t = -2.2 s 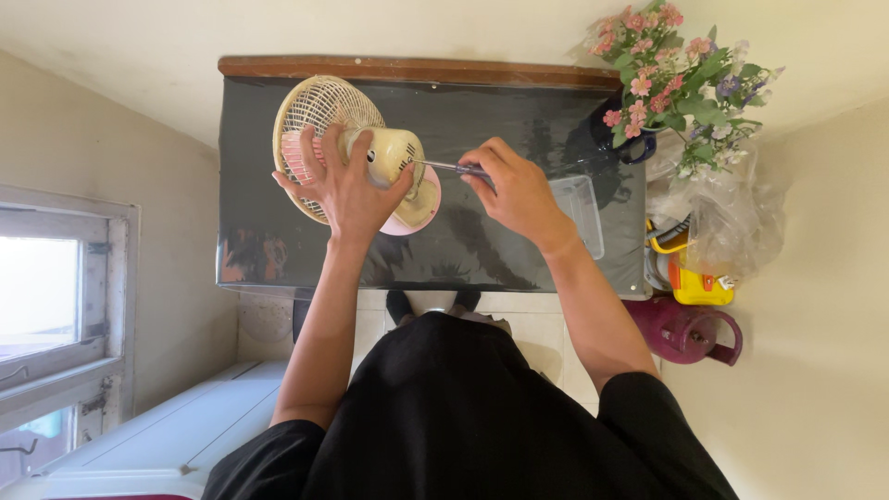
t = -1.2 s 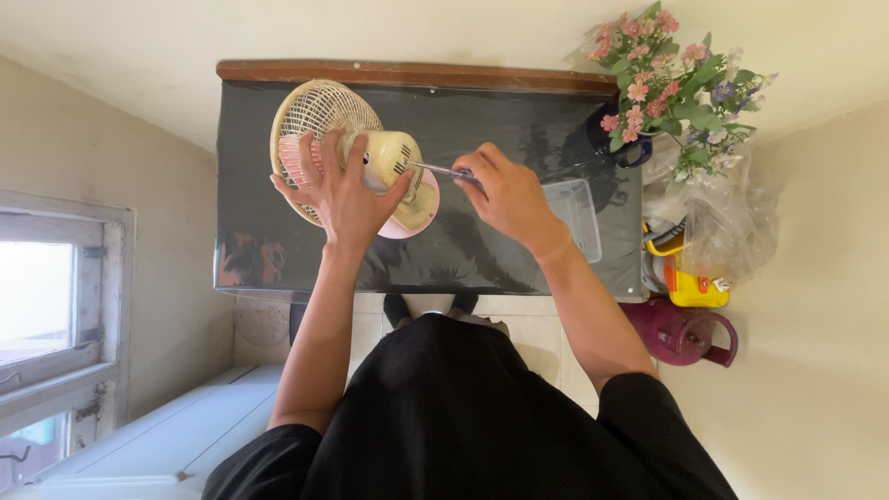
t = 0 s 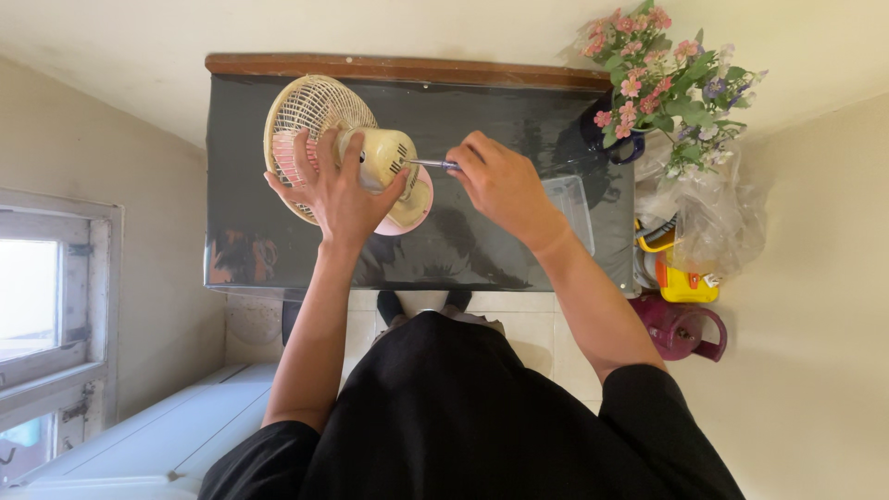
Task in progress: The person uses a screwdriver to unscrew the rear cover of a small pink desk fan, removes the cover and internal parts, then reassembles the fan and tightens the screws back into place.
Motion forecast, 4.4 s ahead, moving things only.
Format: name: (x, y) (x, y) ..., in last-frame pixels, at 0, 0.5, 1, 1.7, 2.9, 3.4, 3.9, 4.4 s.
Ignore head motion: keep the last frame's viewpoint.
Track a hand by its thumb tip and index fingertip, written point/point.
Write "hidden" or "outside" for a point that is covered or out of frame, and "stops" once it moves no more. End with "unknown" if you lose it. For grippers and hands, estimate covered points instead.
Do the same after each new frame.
left hand: (406, 174)/(362, 142) (407, 174)/(363, 143) (408, 172)/(364, 142) (410, 172)/(366, 142) (387, 162)/(305, 110) (395, 154)/(322, 122) (394, 158)/(329, 122) (394, 161)/(333, 125)
right hand: (449, 173)/(455, 162) (449, 184)/(455, 157) (440, 166)/(458, 165) (442, 172)/(459, 165) (437, 172)/(437, 158) (461, 167)/(457, 157) stops

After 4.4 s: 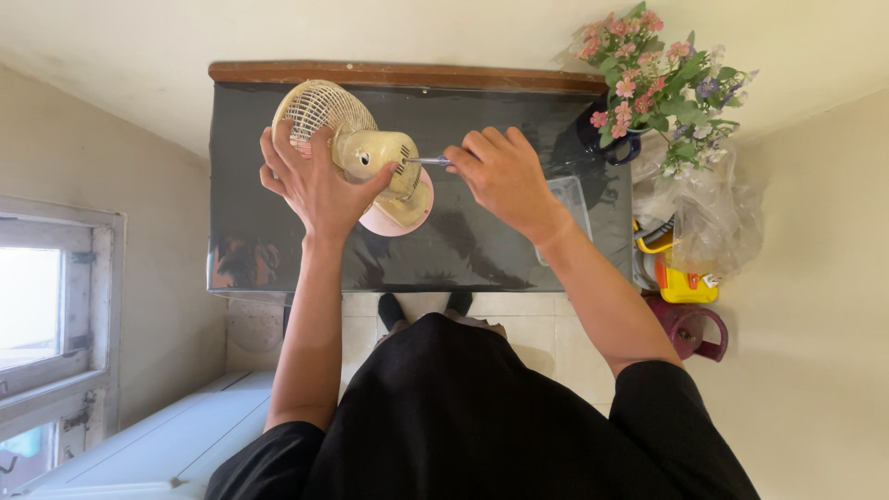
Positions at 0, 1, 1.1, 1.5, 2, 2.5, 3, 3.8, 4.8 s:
blue-handled screwdriver: (444, 161) (448, 161) (449, 158) (449, 161) (451, 164) (453, 165) (452, 166) (451, 166) (462, 168)
left hand: (393, 167)/(333, 133) (396, 168)/(338, 127) (395, 168)/(339, 127) (396, 166)/(340, 131) (396, 167)/(344, 131) (397, 164)/(343, 131) (396, 166)/(345, 135) (396, 171)/(345, 137) (405, 165)/(361, 144)

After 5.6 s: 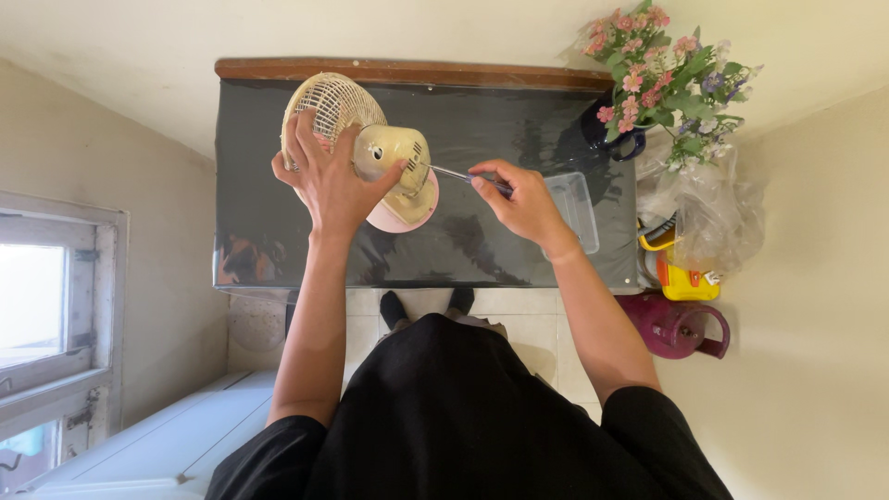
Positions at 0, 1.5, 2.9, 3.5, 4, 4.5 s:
left hand: (402, 165)/(358, 134) (391, 170)/(352, 136) (407, 202)/(377, 139) (407, 203)/(380, 141) (399, 201)/(377, 139) (398, 202)/(374, 136)
right hand: (474, 183)/(473, 174) (469, 184)/(466, 169) (468, 189)/(465, 175) (467, 192)/(463, 179) (462, 189)/(459, 177) (454, 184)/(449, 177)

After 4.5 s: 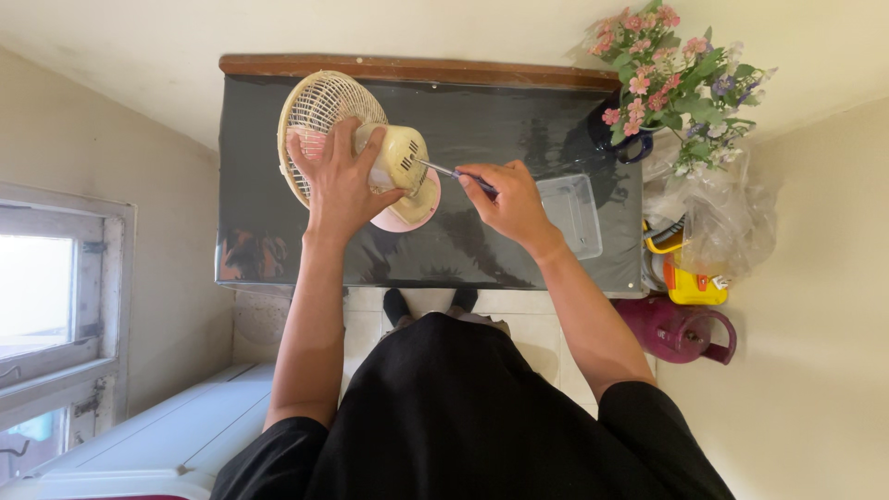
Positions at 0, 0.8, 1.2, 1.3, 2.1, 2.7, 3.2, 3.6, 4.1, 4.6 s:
small pink and cream desk fan: (361, 149) (360, 149) (360, 149) (361, 149) (370, 160) (370, 160) (370, 160) (370, 160) (370, 160) (380, 155)
blue-handled screwdriver: (460, 175) (464, 180) (471, 180) (477, 169) (515, 179) (520, 194) stops
left hand: (404, 199)/(381, 132) (383, 198)/(361, 128) (394, 190)/(350, 130) (400, 185)/(362, 131) (495, 244)/(509, 192) (490, 237)/(506, 178) (494, 236)/(510, 180) (481, 240)/(502, 208) (461, 231)/(471, 199) (406, 191)/(370, 136)
right hand: (461, 183)/(456, 175) (465, 188)/(462, 178) (477, 190)/(475, 176) (489, 186)/(490, 164) (499, 212)/(497, 189) (492, 219)/(505, 185) (493, 218)/(508, 187) (472, 217)/(483, 178) (423, 211)/(442, 166) (414, 190)/(431, 179)

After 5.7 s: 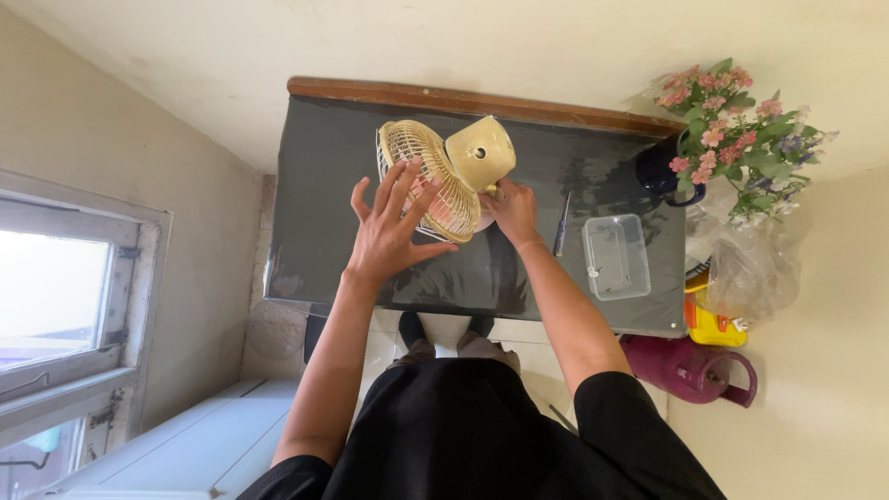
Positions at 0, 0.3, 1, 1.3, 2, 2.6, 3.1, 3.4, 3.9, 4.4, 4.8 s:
small pink and cream desk fan: (447, 176) (451, 170) (456, 169) (458, 167) (460, 157) (468, 144) (479, 139) (483, 137) (482, 138) (479, 135) (476, 131)
left hand: (457, 251)/(437, 183) (462, 238)/(448, 185) (484, 235)/(458, 184) (456, 239)/(417, 159) (446, 210)/(440, 134) (446, 192)/(454, 105) (462, 187)/(495, 89) (476, 181)/(519, 81) (476, 194)/(507, 90) (477, 194)/(480, 101) (458, 200)/(432, 113)
right hand: (470, 187)/(480, 169) (476, 176)/(486, 147) (470, 175)/(511, 120) (469, 168)/(529, 107) (471, 156)/(516, 102) (470, 147)/(520, 102) (456, 152)/(513, 106) (490, 131)/(500, 91) (464, 160)/(491, 108) (503, 161)/(531, 114) (525, 164)/(542, 120)

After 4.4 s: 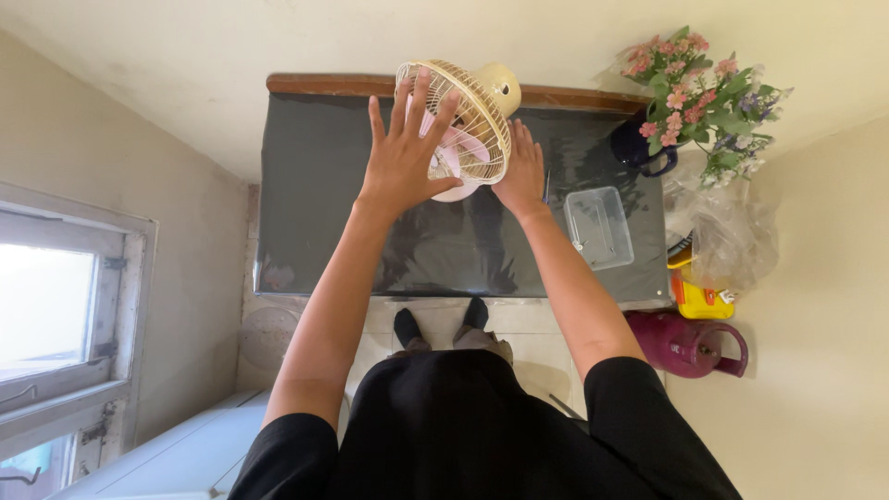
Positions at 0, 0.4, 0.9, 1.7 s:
left hand: (459, 187)/(454, 93) (441, 195)/(408, 109) (424, 207)/(387, 139) (424, 221)/(398, 162)
right hand: (482, 155)/(506, 106) (504, 155)/(517, 111) (520, 173)/(528, 134) (509, 198)/(517, 160)

